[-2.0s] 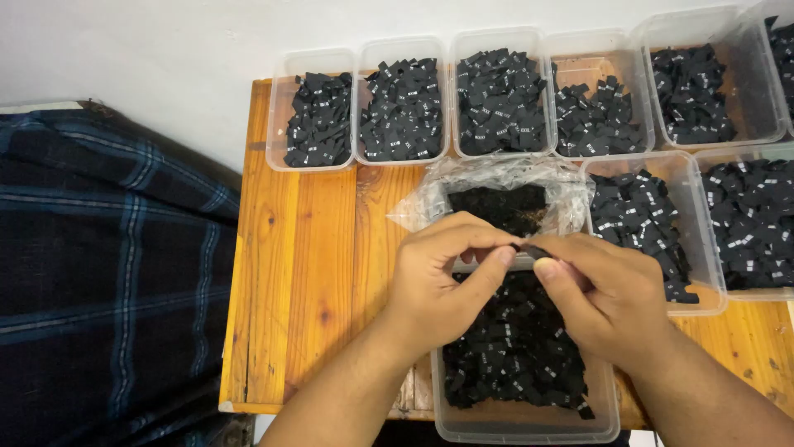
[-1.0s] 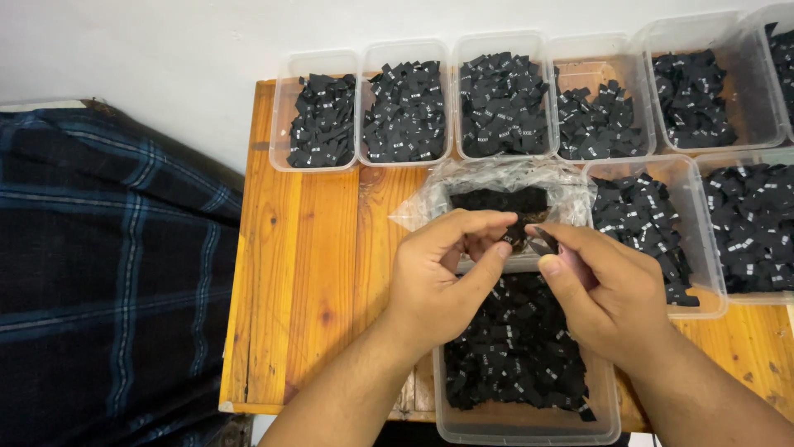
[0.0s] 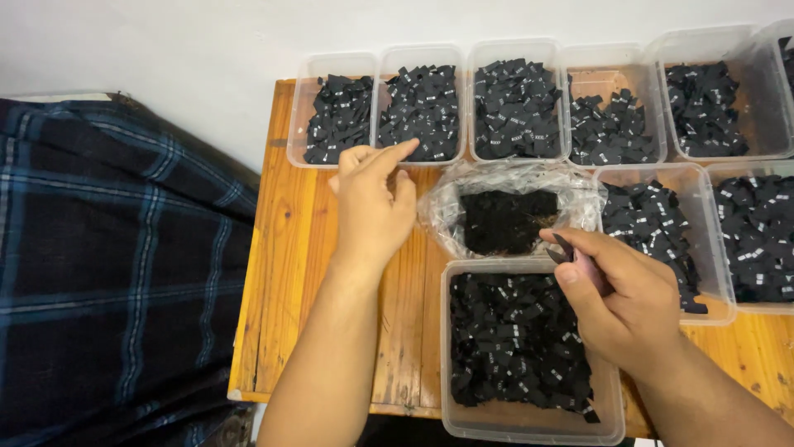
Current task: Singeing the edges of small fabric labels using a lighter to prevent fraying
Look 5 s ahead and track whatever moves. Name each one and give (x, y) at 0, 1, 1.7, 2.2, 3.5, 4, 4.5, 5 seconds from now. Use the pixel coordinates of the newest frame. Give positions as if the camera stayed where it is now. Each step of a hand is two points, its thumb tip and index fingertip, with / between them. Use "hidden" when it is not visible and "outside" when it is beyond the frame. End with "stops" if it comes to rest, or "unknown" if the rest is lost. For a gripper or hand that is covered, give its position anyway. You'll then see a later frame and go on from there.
pink thread snips with black blades: (582, 262) (585, 266) (588, 278) (604, 280) (572, 267) (568, 272) stops
small black fabric label: hidden hidden (530, 250) (545, 263) (526, 249) stops
left hand: (402, 178)/(421, 144) (462, 297)/(471, 289) (519, 260)/(516, 255) (533, 270)/(538, 259) (522, 254)/(529, 246) (519, 252)/(524, 250) stops
right hand: (567, 261)/(553, 232) (568, 263)/(550, 236) (546, 278)/(551, 244) (565, 269)/(563, 252) (559, 271)/(543, 246) (550, 272)/(539, 255) (552, 272)/(540, 263) (552, 269)/(539, 265)

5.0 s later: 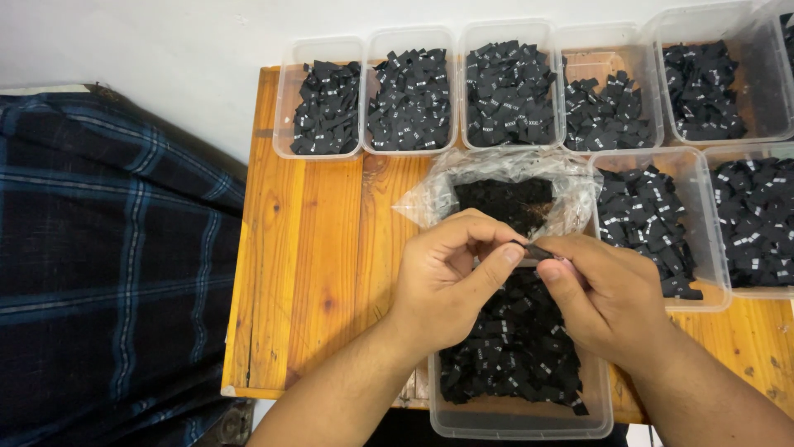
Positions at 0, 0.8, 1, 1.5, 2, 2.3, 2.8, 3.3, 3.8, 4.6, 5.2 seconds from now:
pink thread snips with black blades: (566, 264) (574, 264) (573, 262) (573, 262) (565, 262) (570, 258) (596, 268) (597, 264) (573, 260) (555, 274) (555, 274)
small black fabric label: (519, 243) (504, 231) (518, 246) (513, 237) (514, 237) (523, 242) (539, 256) (536, 252) (524, 246) (520, 254) (519, 252)
left hand: (516, 246)/(521, 246) (507, 243)/(504, 221) (510, 247)/(519, 237) (516, 248)/(517, 229) (511, 242)/(510, 232) (518, 249)/(523, 235) (532, 262)/(539, 245) (531, 258)/(536, 242) (516, 251)/(519, 248) (514, 255)/(514, 259) (514, 253)/(512, 259)
right hand: (549, 261)/(535, 256) (555, 271)/(541, 239) (550, 268)/(541, 238) (549, 271)/(540, 238) (545, 261)/(532, 244) (557, 263)/(541, 238) (551, 257)/(552, 248) (554, 253)/(554, 247) (566, 273)/(541, 237) (544, 283)/(525, 252) (541, 281)/(524, 259)

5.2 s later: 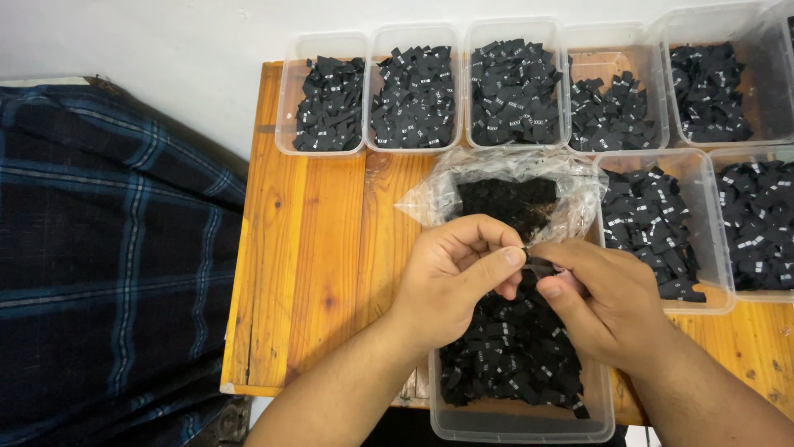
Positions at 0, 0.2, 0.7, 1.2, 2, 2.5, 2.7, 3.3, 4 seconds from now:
left hand: (520, 253)/(518, 259) (520, 252)/(520, 257) (519, 254)/(523, 252) (526, 258)/(529, 247) stops
right hand: (547, 281)/(529, 259) (548, 280)/(530, 260) (552, 274)/(535, 259) (553, 266)/(538, 257) (552, 270)/(538, 251) stops

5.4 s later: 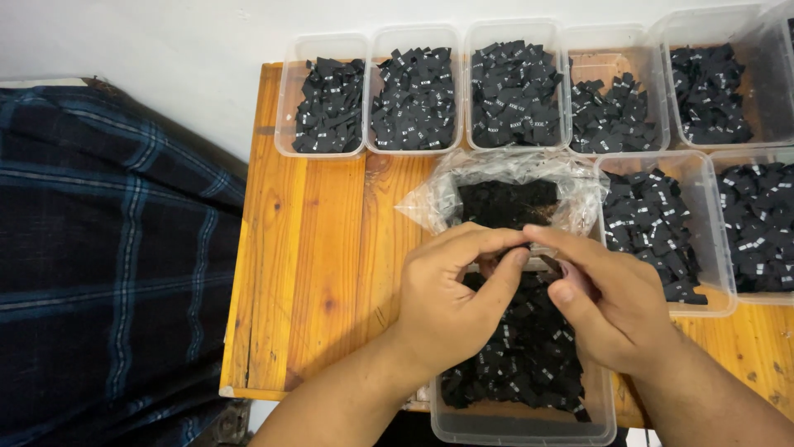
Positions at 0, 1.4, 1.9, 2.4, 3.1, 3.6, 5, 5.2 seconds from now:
pink thread snips with black blades: (569, 271) (629, 242) (619, 226) (635, 233) (600, 280) (600, 281) (610, 269) (614, 266)
small black fabric label: (526, 246) (562, 235) hidden hidden hidden hidden hidden hidden
left hand: (520, 249)/(531, 239) (512, 261)/(520, 249) (480, 300)/(484, 304) (503, 302)/(507, 299) (525, 261)/(527, 256) (532, 263)/(531, 253) (535, 266)/(533, 253) (538, 269)/(532, 246)
right hand: (560, 283)/(538, 232) (585, 238)/(584, 231) (603, 238)/(589, 236) (613, 220)/(587, 208) (548, 279)/(546, 253) (541, 277)/(549, 274) (555, 266)/(556, 262) (560, 262)/(563, 261)

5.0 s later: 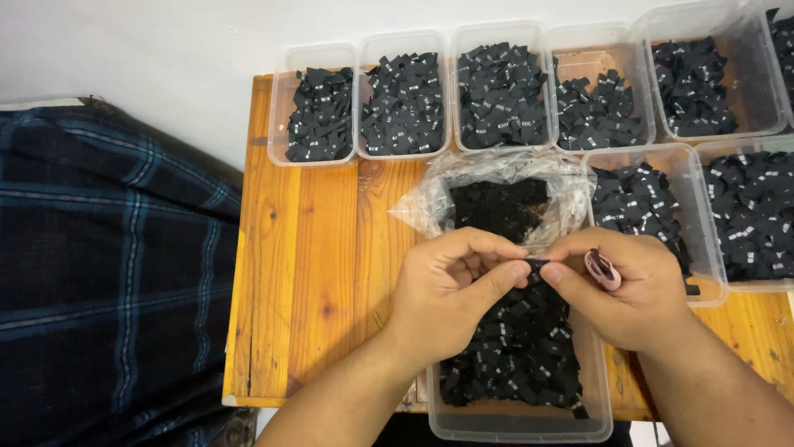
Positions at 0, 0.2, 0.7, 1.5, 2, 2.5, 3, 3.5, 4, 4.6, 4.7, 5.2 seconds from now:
pink thread snips with black blades: (602, 268) (606, 264) (613, 262) (597, 271) (612, 269) (615, 269) (621, 266) (612, 269) stops
left hand: (526, 268)/(523, 256) (528, 271)/(522, 249) (513, 261)/(516, 234) (526, 273)/(528, 270) (526, 271)/(529, 271) (524, 270)/(527, 270) (524, 273)/(527, 276) (511, 263)/(509, 249) (525, 274)/(524, 266) stops
right hand: (548, 267)/(549, 262) (553, 262)/(556, 262) (562, 257)/(564, 257) (539, 278)/(540, 259) (548, 270)/(556, 262) (553, 269)/(558, 262) (559, 267)/(564, 259) (554, 270)/(557, 263) (547, 273)/(551, 269) (554, 268)/(557, 264) stops

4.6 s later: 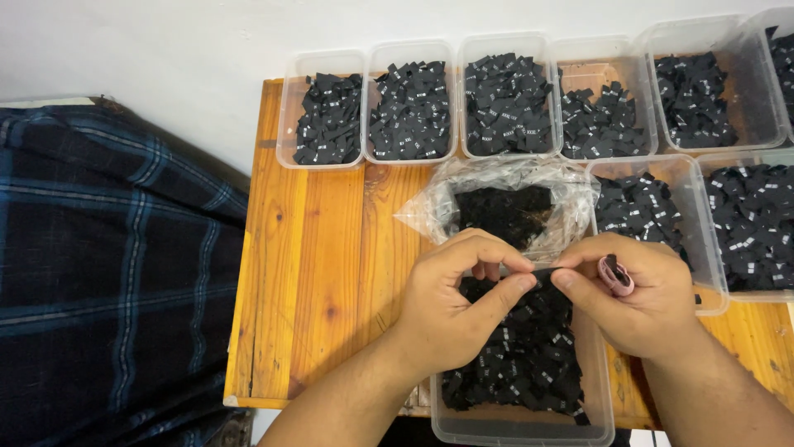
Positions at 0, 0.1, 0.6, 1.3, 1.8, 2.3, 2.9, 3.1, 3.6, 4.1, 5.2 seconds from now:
pink thread snips with black blades: (615, 274) (616, 274) (614, 274) (602, 279) stops

